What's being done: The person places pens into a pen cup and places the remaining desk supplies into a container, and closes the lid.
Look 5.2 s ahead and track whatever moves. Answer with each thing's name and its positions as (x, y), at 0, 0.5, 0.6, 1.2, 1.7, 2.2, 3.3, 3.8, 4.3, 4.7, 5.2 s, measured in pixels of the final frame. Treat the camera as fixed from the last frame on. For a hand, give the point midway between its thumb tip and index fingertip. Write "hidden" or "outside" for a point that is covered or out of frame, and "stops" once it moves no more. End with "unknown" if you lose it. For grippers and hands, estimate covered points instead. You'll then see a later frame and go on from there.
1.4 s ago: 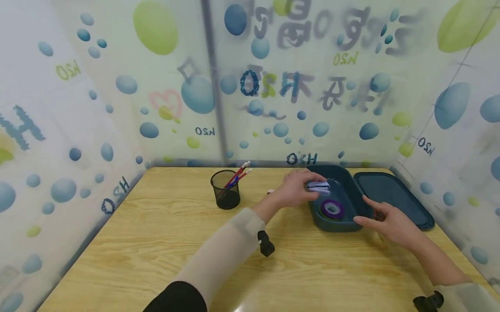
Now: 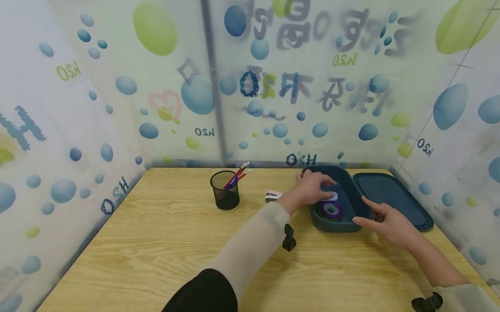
white stapler: (273, 196) (273, 196) (273, 196) (273, 196) (275, 199) (276, 198) (307, 183) (322, 185) (326, 184) (326, 188) (316, 186)
left hand: (330, 189) (304, 180) (298, 179) (279, 195) (273, 198) (274, 198) (303, 184) (318, 185) (323, 184) (324, 182) (318, 178)

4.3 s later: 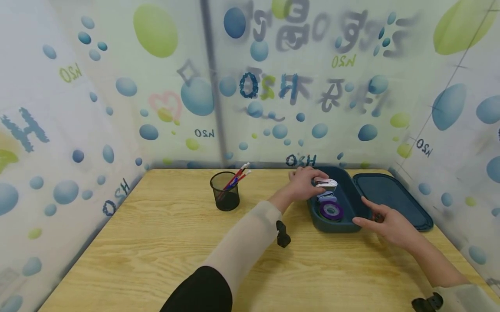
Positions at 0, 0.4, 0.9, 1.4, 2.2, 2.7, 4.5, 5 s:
white stapler: (326, 185) (325, 188) (315, 186) stops
left hand: (323, 184) (323, 183) (317, 179) (311, 194) (314, 206) stops

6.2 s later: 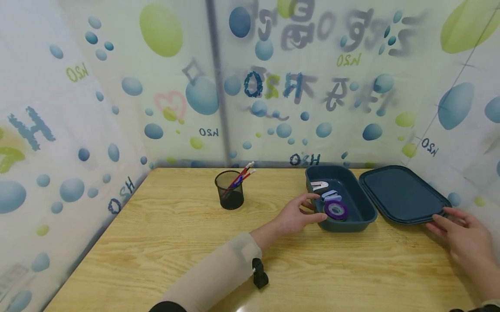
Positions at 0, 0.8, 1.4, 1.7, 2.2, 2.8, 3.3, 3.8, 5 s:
dark teal container lid: (405, 194) (403, 196) (402, 195) (399, 190) (393, 179) (381, 177) (370, 177) (355, 178) (343, 184)
left hand: (318, 206) (317, 206) (318, 206) (318, 206) (318, 206) (318, 206) (318, 206) (318, 206) (327, 171)
right hand: (437, 210) (445, 209) (440, 206) (429, 199) (419, 189) (403, 185) (385, 187) (363, 197) (344, 206)

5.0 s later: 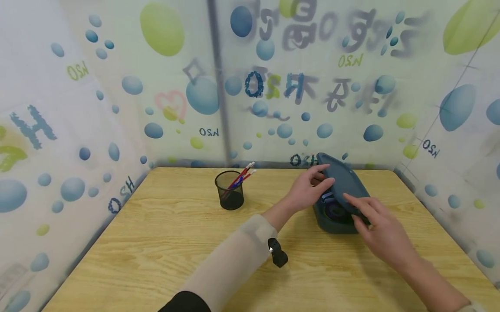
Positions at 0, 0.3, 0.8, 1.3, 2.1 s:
left hand: (328, 172) (324, 177) (318, 181) (315, 187) unknown
right hand: (345, 208) (341, 210) (368, 198) (364, 199) unknown

